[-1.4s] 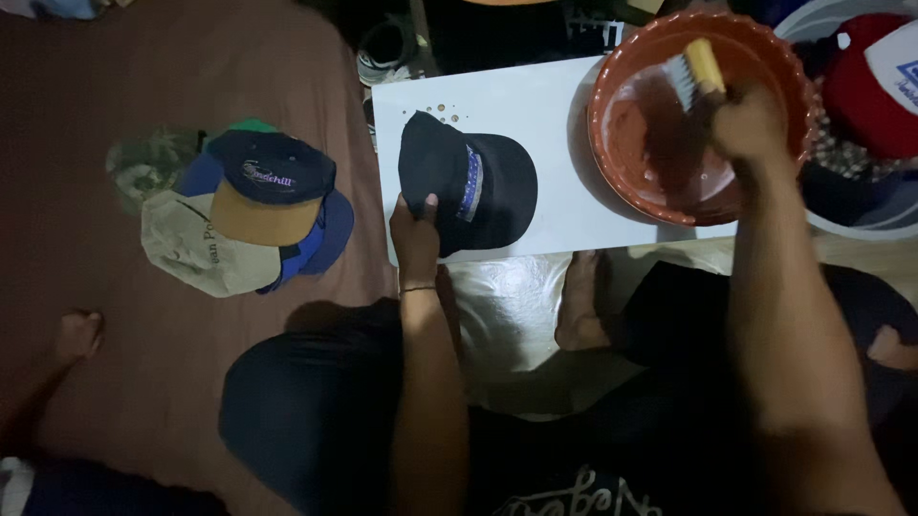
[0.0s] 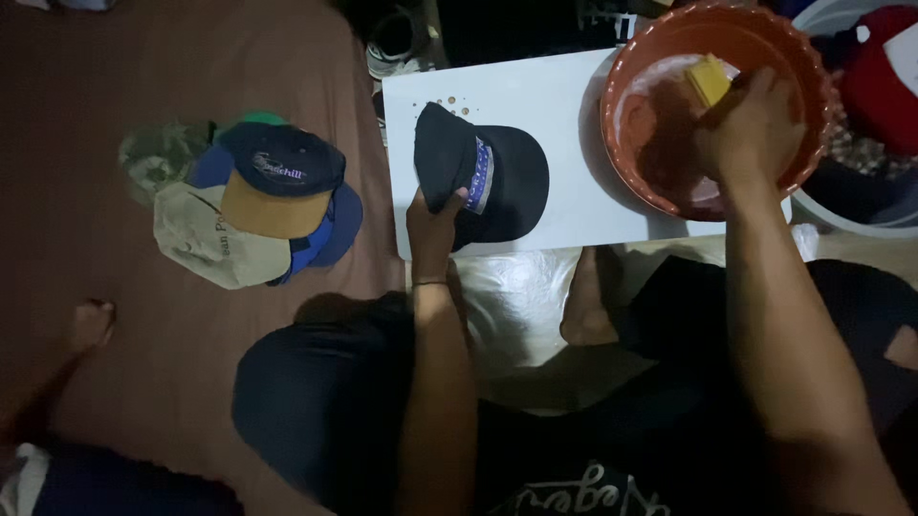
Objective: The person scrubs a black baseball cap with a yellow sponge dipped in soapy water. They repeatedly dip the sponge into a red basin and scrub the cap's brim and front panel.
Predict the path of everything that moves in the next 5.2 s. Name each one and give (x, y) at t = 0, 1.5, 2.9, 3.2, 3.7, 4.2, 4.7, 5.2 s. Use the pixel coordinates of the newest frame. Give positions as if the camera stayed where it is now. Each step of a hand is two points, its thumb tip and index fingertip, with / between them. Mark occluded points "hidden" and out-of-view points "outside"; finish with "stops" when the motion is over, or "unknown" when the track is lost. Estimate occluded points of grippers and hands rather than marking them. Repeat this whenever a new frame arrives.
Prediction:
black baseball cap with blue HORIZON patch: (478, 176) (475, 172) (468, 172) (475, 171) (476, 180) (469, 189) (477, 195) (468, 201)
yellow scrub brush: (707, 83) (493, 191) (502, 187) (488, 180) (483, 178) (491, 191) (485, 172) (509, 171)
left hand: (464, 190)/(447, 172) (442, 180)/(435, 167) (440, 184)/(436, 172) (447, 188)/(444, 175) (455, 193)/(446, 180) (447, 177)/(444, 179) (451, 192)/(448, 185) (433, 182)/(406, 184)
right hand: (686, 99)/(754, 86) (465, 222)/(481, 199) (497, 209)/(519, 176) (485, 193)/(502, 166) (485, 187)/(485, 165) (490, 201)/(490, 181) (493, 190)/(492, 175) (509, 177)/(514, 168)

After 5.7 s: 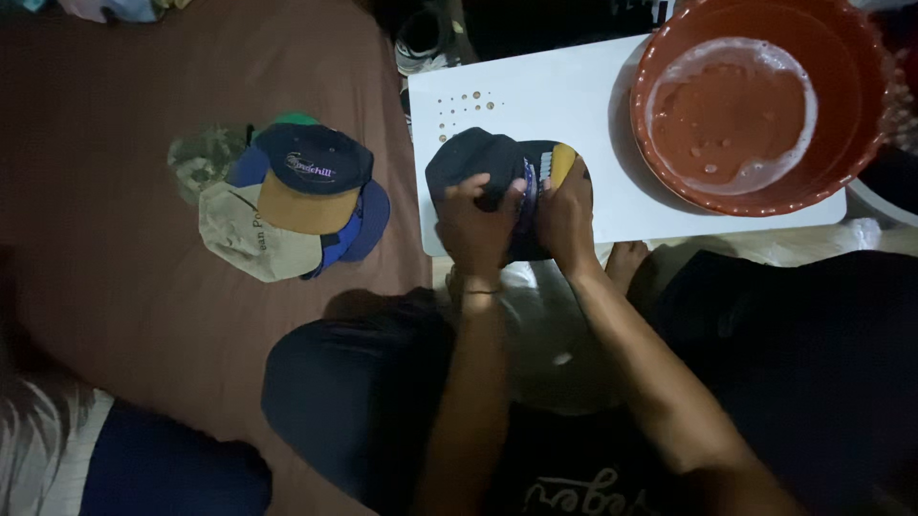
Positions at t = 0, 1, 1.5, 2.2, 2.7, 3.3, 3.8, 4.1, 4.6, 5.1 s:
black baseball cap with blue HORIZON patch: (496, 183) (498, 150) stops
yellow scrub brush: (558, 166) (541, 175) (492, 199) (489, 188) (531, 191) (526, 193) (552, 151) (541, 166) (519, 159) (523, 154)
left hand: (524, 186)/(487, 179) (517, 195)/(485, 157) (515, 208)/(438, 172) (513, 208)/(450, 171) (516, 204)/(455, 168) stops
right hand: (550, 182)/(577, 160) (534, 196)/(557, 161) (508, 212)/(497, 192) (513, 201)/(506, 177) (545, 233)/(549, 187) (517, 216)/(537, 189) (543, 173)/(570, 152) (535, 185)/(558, 156) (538, 183)/(530, 143) (540, 180)/(532, 139)

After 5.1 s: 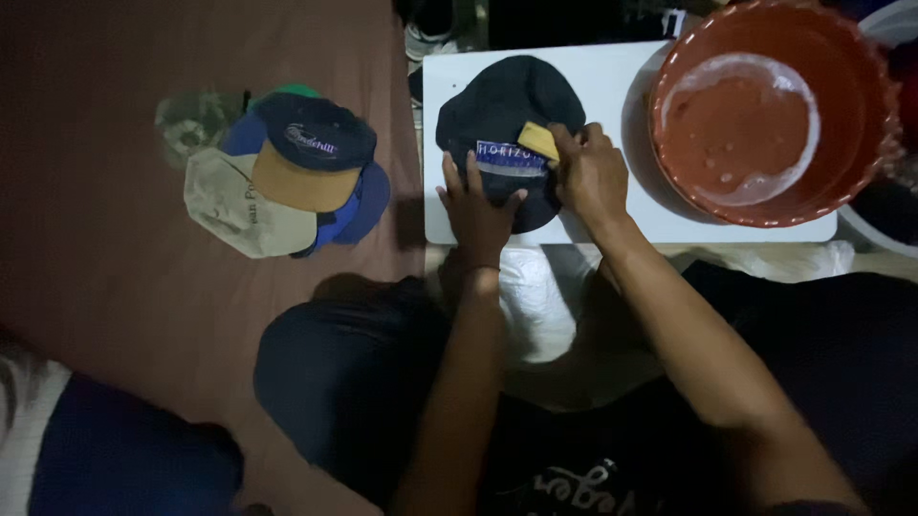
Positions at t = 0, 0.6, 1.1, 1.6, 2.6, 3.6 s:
yellow scrub brush: (539, 142) (521, 189) (777, 38) (745, 91) (810, 85) (532, 142)
right hand: (554, 170)/(551, 127) (543, 222)/(534, 187) (813, 93)/(825, 51) (767, 111)/(780, 109) (845, 109)/(856, 114) (530, 171)/(547, 137)

